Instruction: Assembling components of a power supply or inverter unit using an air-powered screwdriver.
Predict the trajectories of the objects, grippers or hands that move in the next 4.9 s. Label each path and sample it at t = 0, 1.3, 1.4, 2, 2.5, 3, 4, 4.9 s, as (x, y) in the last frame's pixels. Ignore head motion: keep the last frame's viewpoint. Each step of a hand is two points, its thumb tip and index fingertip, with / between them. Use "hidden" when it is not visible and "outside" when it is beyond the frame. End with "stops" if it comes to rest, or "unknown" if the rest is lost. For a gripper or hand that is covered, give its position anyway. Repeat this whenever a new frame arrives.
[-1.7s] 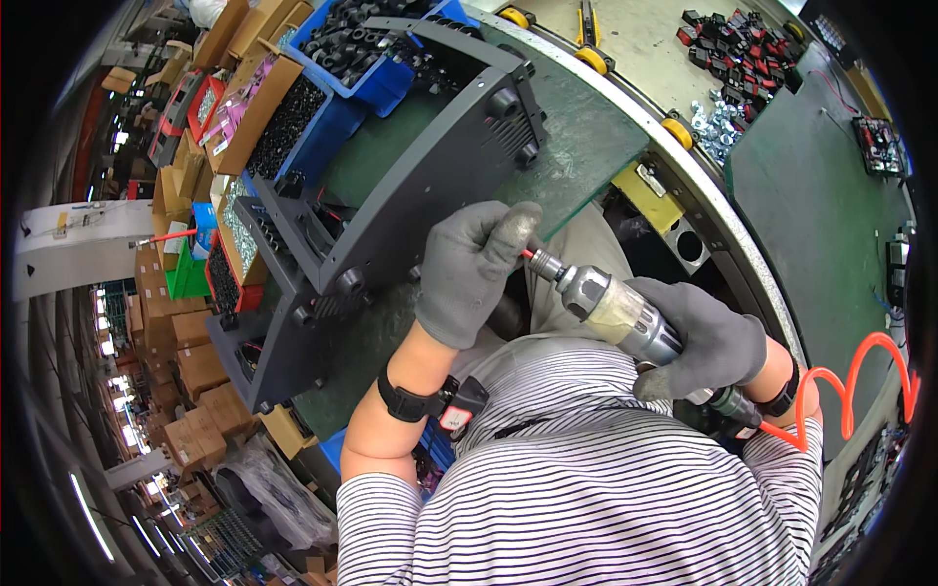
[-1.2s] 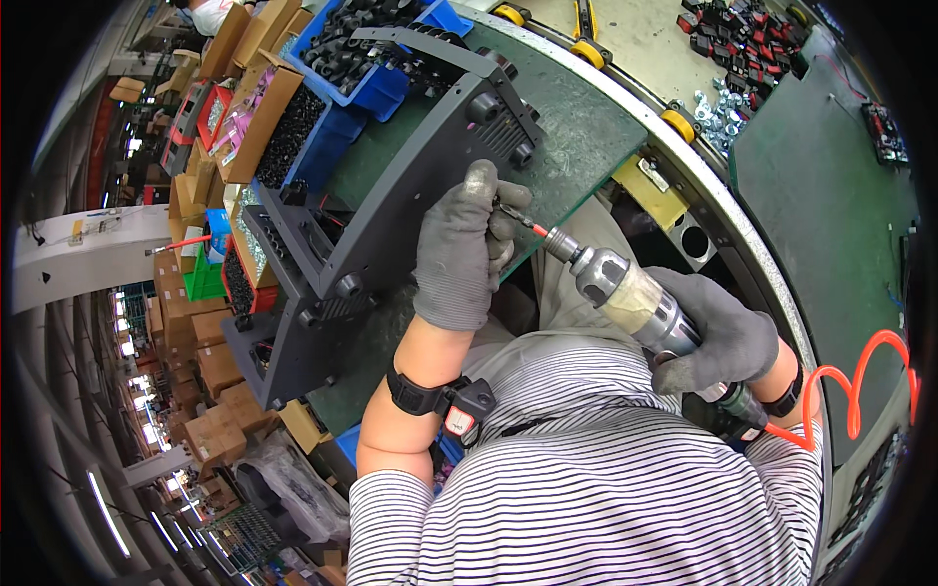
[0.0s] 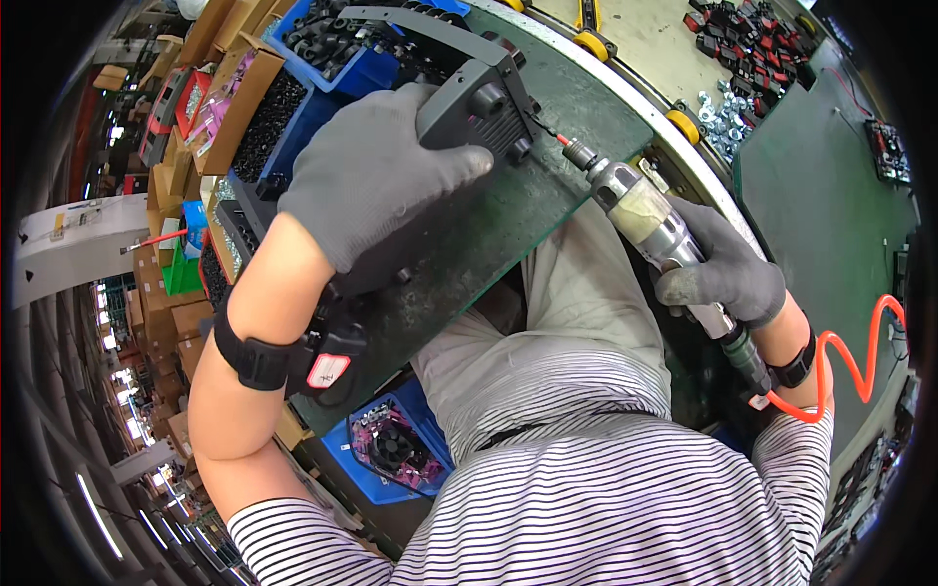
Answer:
air-powered screwdriver: (648, 223) (642, 216) (650, 256) (634, 283) (615, 333) (608, 333) (628, 248) (621, 244)
dark grey inverter chassis: (418, 154) (411, 139) (406, 141) (406, 177) (406, 177) (406, 177) (417, 174) (429, 168)
left hand: (466, 149)/(434, 112) (441, 180)/(424, 164) (450, 185)/(445, 168) (456, 260)/(487, 251) (438, 217)/(476, 217) (461, 205)/(504, 205) (440, 191)/(419, 182) (442, 194)/(429, 178)
right hand: (669, 297)/(633, 230) (645, 288)/(619, 232) (648, 312)/(622, 253) (628, 329)/(616, 282) (614, 419)/(600, 332) (613, 415)/(591, 337) (632, 292)/(608, 229) (619, 296)/(599, 239)

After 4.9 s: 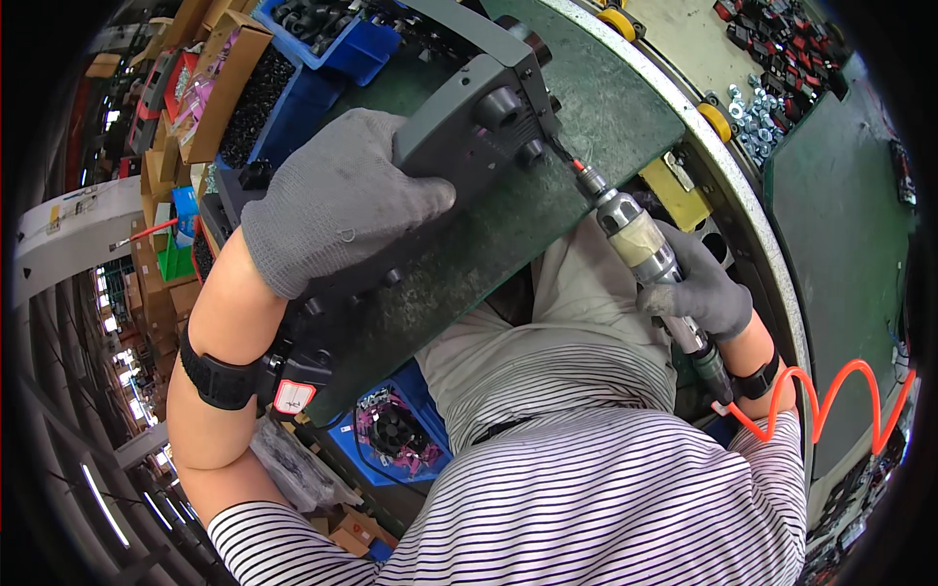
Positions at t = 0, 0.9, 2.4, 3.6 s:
air-powered screwdriver: (643, 248) (636, 235) (613, 327) (473, 401)
dark grey inverter chassis: (432, 154) (415, 157) (452, 128) (452, 128)
left hand: (449, 192)/(434, 169) (433, 198)/(425, 174) (414, 280)/(435, 260) (332, 327)/(360, 314)
right hand: (639, 307)/(618, 239) (632, 279)/(608, 223) (618, 395)/(593, 317) (481, 476)/(475, 385)

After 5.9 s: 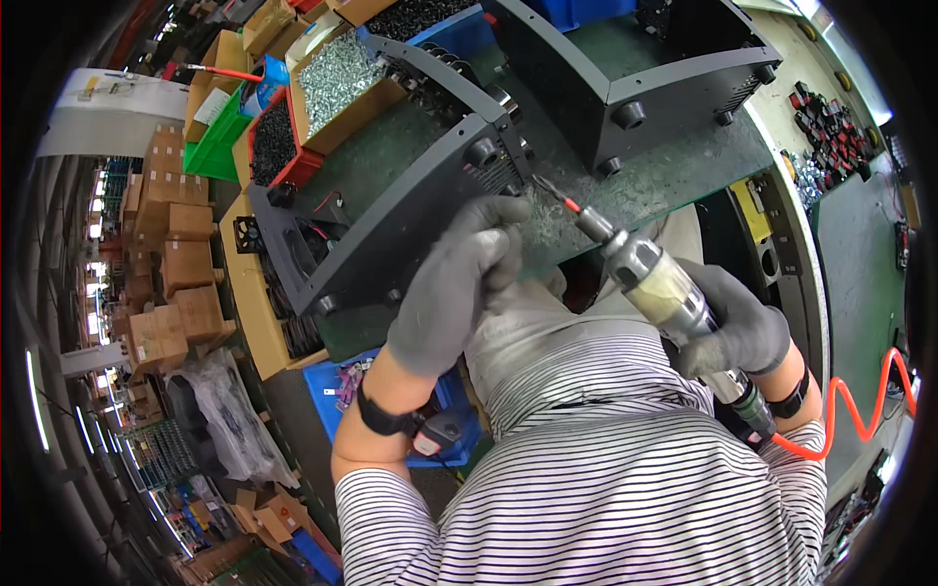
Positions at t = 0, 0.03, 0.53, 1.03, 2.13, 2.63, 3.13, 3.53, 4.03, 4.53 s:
air-powered screwdriver: (667, 296) (668, 298) (646, 310) (637, 321) (630, 272) (612, 257) (609, 247) (645, 278) (637, 296) (632, 307)
left hand: (497, 242)/(515, 225) (496, 234)/(519, 217) (502, 222)/(525, 209) (490, 229)/(509, 213) (559, 271)/(541, 257) (451, 203)/(435, 187) (451, 196)/(442, 170) (485, 211)/(518, 202) (491, 200)/(528, 202) (493, 202)/(535, 211)
right hand: (677, 374)/(628, 285) (680, 376)/(633, 289) (658, 389)/(623, 306) (646, 393)/(616, 322) (638, 339)/(603, 273) (625, 296)/(590, 272) (616, 293)/(585, 258) (653, 351)/(620, 286) (647, 368)/(611, 293) (644, 382)/(603, 299)

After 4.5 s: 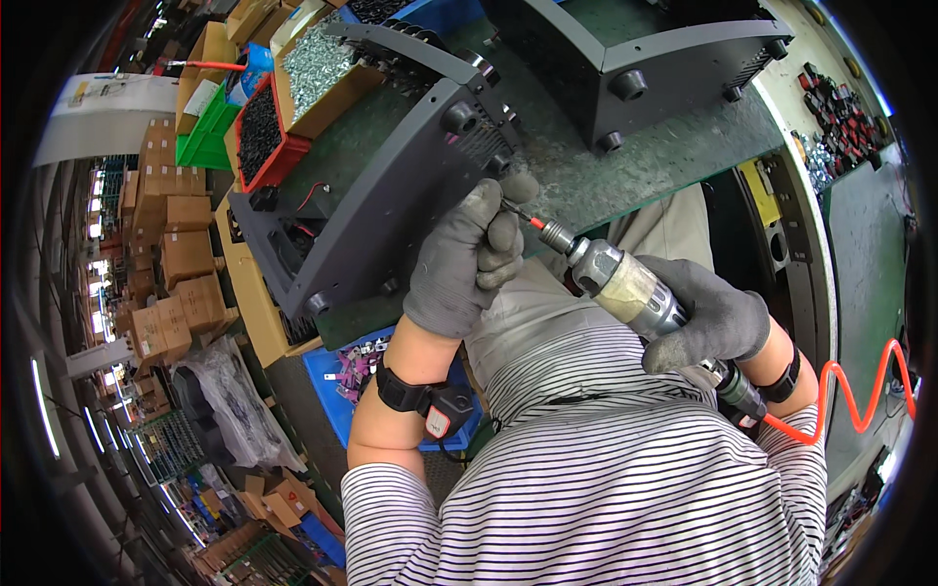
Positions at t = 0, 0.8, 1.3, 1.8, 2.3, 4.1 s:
air-powered screwdriver: (635, 294) (637, 240) (673, 267) (667, 257) (662, 251) (812, 313)
dark grey inverter chassis: (384, 188) (405, 172) (454, 181) (454, 183) (450, 185) (424, 185)
left hand: (483, 182)/(530, 190) (445, 173)/(425, 147) (508, 193)/(477, 179) (515, 186)/(489, 174) (504, 190)/(478, 176) (199, 163)/(205, 139)
right hand: (646, 378)/(604, 285) (634, 292)/(605, 250) (662, 332)/(635, 274) (658, 307)/(625, 267) (642, 302)/(620, 262) (804, 343)/(798, 320)

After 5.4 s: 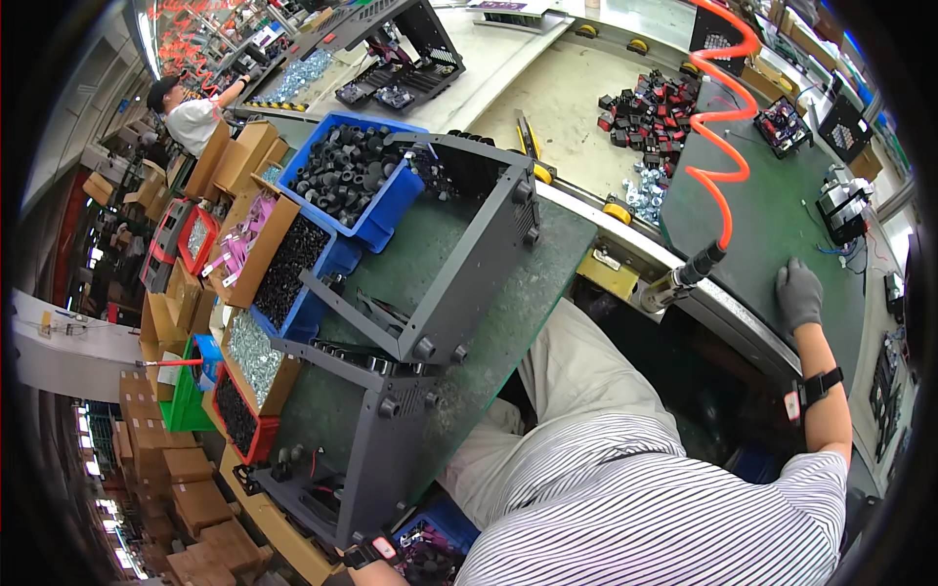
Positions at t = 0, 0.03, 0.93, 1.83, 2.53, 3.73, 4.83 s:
dark grey inverter chassis: (462, 249) (462, 249) (462, 249) (547, 99) (662, 105) (662, 105) hidden
dark grey inverter chassis: (359, 439) (359, 439) (363, 453) (327, 401) (318, 286) (401, 33) (401, 33)
green conveyor pallet: (762, 220) (761, 222) (663, 114) (663, 114) (663, 114) (588, 121) (437, 45)
left hand: (277, 484)/(272, 459) (277, 483)/(272, 459) (273, 484)/(270, 455) (199, 431)/(217, 407) (207, 333)/(191, 302) (437, 253)/(428, 224) (426, 251)/(421, 233)
right hand: (786, 264)/(792, 262) (786, 266)/(793, 266) (549, 185)/(494, 167) (629, 72)/(605, 74) (759, 148)/(749, 139) (683, 222)/(684, 234) (760, 253)/(767, 236)

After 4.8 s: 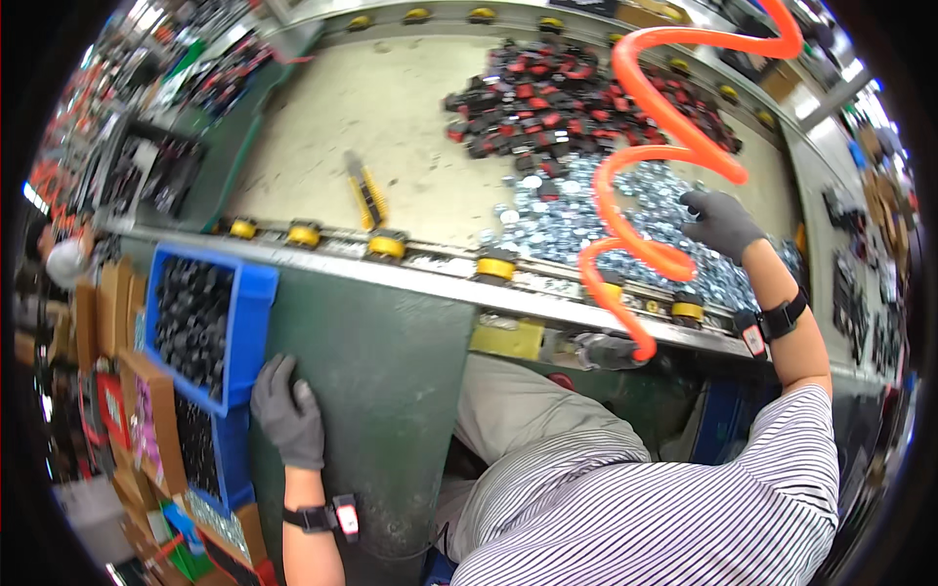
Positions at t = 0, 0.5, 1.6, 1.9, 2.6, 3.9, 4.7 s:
grey conveyor pallet: (832, 256) (832, 256) (832, 256) (832, 256) (833, 259) (562, 175) (427, 145)
black vented panel with purple circuit board: (846, 293) (846, 293) (846, 293) (846, 293) (846, 293) (846, 293) (400, 169)
black vented panel with purple circuit board: (860, 322) (860, 322) (860, 322) (860, 322) (860, 322) (632, 205) (517, 193)
left hand: (301, 383)/(288, 363) (294, 384)/(283, 361) (286, 377)/(277, 358) (282, 378)/(273, 358) (290, 382)/(280, 361) (467, 271)/(476, 227) (447, 254)/(452, 245)
right hand: (679, 233)/(683, 205) (673, 243)/(677, 208) (649, 220)/(648, 199) (752, 216)/(748, 213) (788, 301)/(794, 293) (686, 204)/(678, 220) (573, 172)/(578, 190)

